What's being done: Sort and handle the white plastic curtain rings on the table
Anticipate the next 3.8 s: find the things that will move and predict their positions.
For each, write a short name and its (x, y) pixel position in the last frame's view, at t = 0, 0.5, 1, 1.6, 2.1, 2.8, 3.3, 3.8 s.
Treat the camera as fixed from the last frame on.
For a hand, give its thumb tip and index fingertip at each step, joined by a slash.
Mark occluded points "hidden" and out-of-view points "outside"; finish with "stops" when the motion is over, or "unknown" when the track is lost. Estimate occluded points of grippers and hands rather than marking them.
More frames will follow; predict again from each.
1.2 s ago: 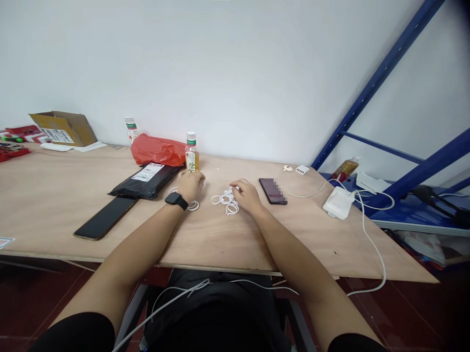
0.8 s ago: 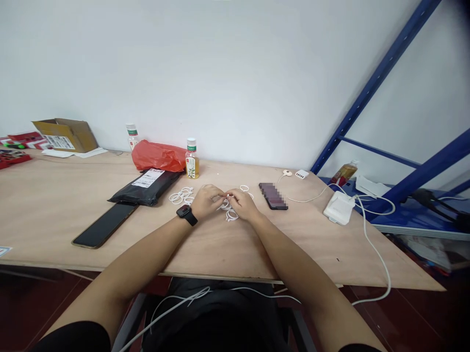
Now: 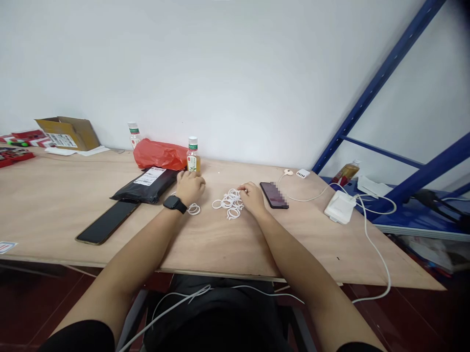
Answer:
white plastic curtain ring: hidden (233, 193) (228, 196) (230, 196) (196, 191) hidden hidden hidden
left hand: (204, 183)/(206, 185) (211, 188)/(210, 190) (225, 196)/(225, 196) (230, 200)/(230, 201) (196, 189)/(192, 190) (224, 194)/(224, 196) (227, 197)/(228, 200) (228, 199)/(228, 201)
right hand: (244, 191)/(237, 191) (235, 193)/(228, 190) (229, 197)/(226, 196) (234, 196)/(231, 200) (235, 192)/(239, 198) (230, 197)/(227, 198) (232, 199)/(232, 204) (233, 200)/(233, 205)

